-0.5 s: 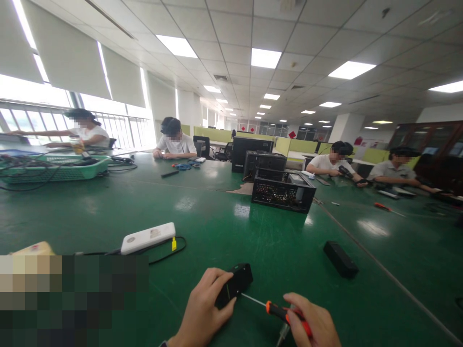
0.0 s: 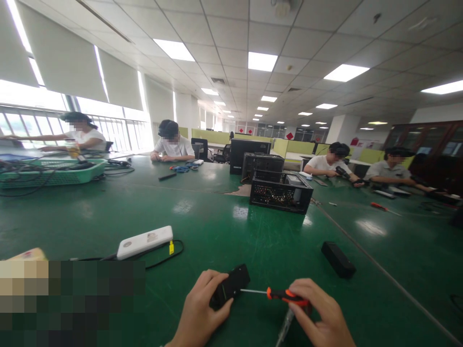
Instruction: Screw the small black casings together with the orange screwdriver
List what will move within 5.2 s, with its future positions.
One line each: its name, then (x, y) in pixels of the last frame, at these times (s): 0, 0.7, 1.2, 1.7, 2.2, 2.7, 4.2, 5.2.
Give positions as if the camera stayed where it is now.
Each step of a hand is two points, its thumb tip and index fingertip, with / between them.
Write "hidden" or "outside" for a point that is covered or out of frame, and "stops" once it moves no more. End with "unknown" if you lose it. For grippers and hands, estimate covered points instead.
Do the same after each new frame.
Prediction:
small black casing: (229, 287) (238, 299) (237, 299) (241, 295) (242, 307) (247, 321) (249, 324) (251, 324)
orange screwdriver: (277, 295) (284, 282) stops
clear tester screwdriver: (284, 330) (284, 330) (272, 342) (287, 301) (285, 308) (279, 317) (278, 318) hidden
left hand: (226, 298)/(230, 280) (234, 311)/(237, 289) (236, 309)/(238, 291) (236, 305)/(239, 283) (238, 317)/(244, 293) (244, 334)/(250, 306) (247, 341)/(249, 314) (239, 345)/(248, 316)
right hand: (296, 304)/(291, 297) (296, 294)/(291, 285) (268, 332)/(271, 339) (287, 302)/(275, 298) (284, 308)/(279, 313) (284, 322)/(279, 327) (278, 308)/(273, 303) (258, 329)/(258, 303)

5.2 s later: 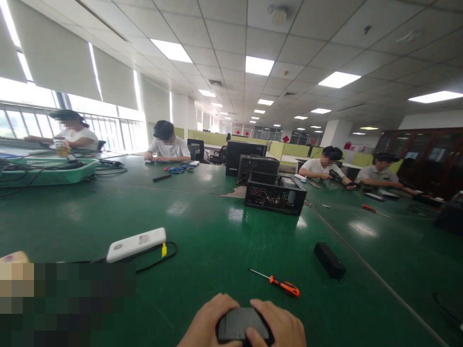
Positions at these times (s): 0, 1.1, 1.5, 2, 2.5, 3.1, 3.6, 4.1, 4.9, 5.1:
small black casing: (244, 327) (246, 325) (246, 324) (244, 322) (242, 316) (244, 327) (246, 320) (243, 326) (250, 324) (295, 275)
clear tester screwdriver: hidden hidden hidden hidden (272, 315) hidden hidden (276, 310) (275, 326) (275, 330)
left hand: outside/(240, 318) outside/(240, 322) (240, 345)/(240, 320) (240, 342)/(237, 322) (244, 327)/(236, 319) (243, 343)/(238, 326) outside/(239, 302) (239, 343)/(239, 316) (235, 346)/(238, 295) (235, 338)/(239, 296)
right hand: (250, 331)/(250, 305) (253, 340)/(254, 312) (251, 339)/(252, 308) (266, 303)/(259, 297) (276, 303)/(265, 294) (260, 325)/(250, 294) (251, 331)/(249, 306) (277, 298)/(272, 297) (253, 338)/(246, 308) (299, 283)/(296, 265)

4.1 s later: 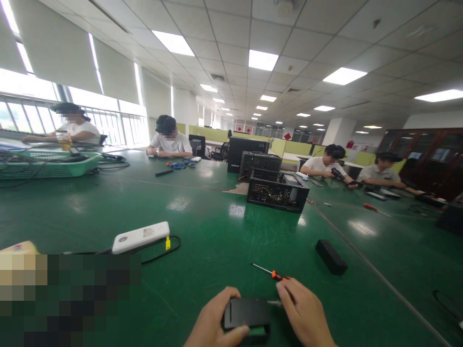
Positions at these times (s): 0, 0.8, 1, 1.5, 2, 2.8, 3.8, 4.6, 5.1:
small black casing: (247, 317) (254, 315) (297, 270) (320, 278) (321, 278) (321, 279) (339, 290) (340, 296) (342, 296)
clear tester screwdriver: (278, 304) (277, 318) (277, 322) stops
left hand: (242, 334)/(243, 308) (239, 337)/(241, 288) (239, 328)/(242, 289) (238, 324)/(242, 295) (236, 324)/(243, 299) (235, 322)/(243, 302) (237, 323)/(244, 307) stops
right hand: (279, 292)/(274, 290) (256, 329)/(249, 300) (302, 278)/(299, 260) (318, 272)/(321, 270) (320, 274)/(317, 268) (322, 274)/(318, 266) (336, 283)/(331, 274) (334, 284)/(333, 279) (330, 277)/(331, 269)

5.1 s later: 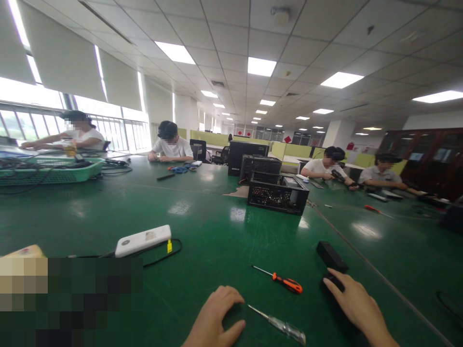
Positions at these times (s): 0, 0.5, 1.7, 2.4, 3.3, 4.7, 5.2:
small black casing: (343, 297) hidden (368, 293) stops
small black casing: (332, 257) (332, 257) (257, 284) stops
orange screwdriver: (279, 279) (279, 279) (278, 278) (301, 253) (281, 250) (283, 251) (277, 251)
left hand: (240, 326)/(246, 310) (239, 327)/(246, 309) (235, 306)/(233, 272) (245, 289)/(246, 272) stops
right hand: (331, 278)/(331, 270) (340, 269)/(349, 261) (281, 282)/(277, 276) (311, 241)/(308, 245) (290, 237)/(288, 239) (290, 238)/(287, 240) (285, 244)/(283, 235)

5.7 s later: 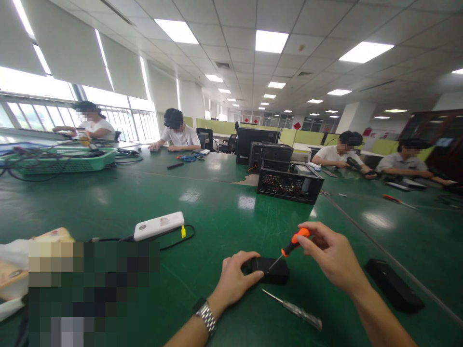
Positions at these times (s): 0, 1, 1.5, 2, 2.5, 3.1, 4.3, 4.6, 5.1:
small black casing: (268, 270) (268, 269) (267, 270) (268, 270) (268, 270) (257, 270) (252, 274) (257, 284) (263, 292)
orange screwdriver: (289, 249) (287, 252) (288, 258) (286, 256) (295, 233) (288, 262) stops
clear tester screwdriver: (293, 308) (293, 308) (293, 308) (293, 308) (293, 308) (293, 308) (297, 289) (295, 293) (298, 299)
left hand: (261, 275)/(260, 258) (262, 275)/(261, 258) (261, 274)/(261, 258) (261, 274)/(261, 258) (262, 274)/(261, 258) (249, 277)/(250, 260) (249, 281)/(250, 266) (253, 289)/(255, 273) (260, 299)/(261, 280)
right hand: (299, 238)/(298, 231) (297, 243)/(295, 235) (293, 249)/(303, 254) (296, 246)/(292, 242) (310, 234)/(308, 232) (301, 272)/(302, 268) (300, 295)/(299, 296) (298, 294)/(294, 296) (294, 296)/(296, 308)

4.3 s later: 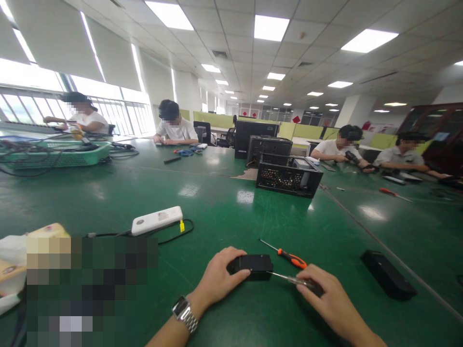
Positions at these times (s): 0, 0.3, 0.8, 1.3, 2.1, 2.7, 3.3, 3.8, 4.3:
small black casing: (251, 267) (256, 276) (262, 283) (264, 287) (266, 287) (267, 286) (264, 284) stops
clear tester screwdriver: (295, 280) (293, 284) (296, 290) (296, 295) hidden hidden (294, 291) (295, 295) (292, 295)
left hand: (248, 273)/(249, 259) (252, 281)/(254, 266) (259, 290)/(260, 273) (260, 296)/(261, 275) (259, 297)/(261, 278) (258, 296)/(260, 278) stops
right hand: (298, 286)/(296, 287) (296, 285)/(292, 287) (293, 287)/(294, 298) (297, 287)/(305, 306) (288, 285)/(284, 282) (293, 284)/(284, 282) (292, 279)/(288, 277) (301, 275)/(289, 275) (294, 276)/(281, 277)

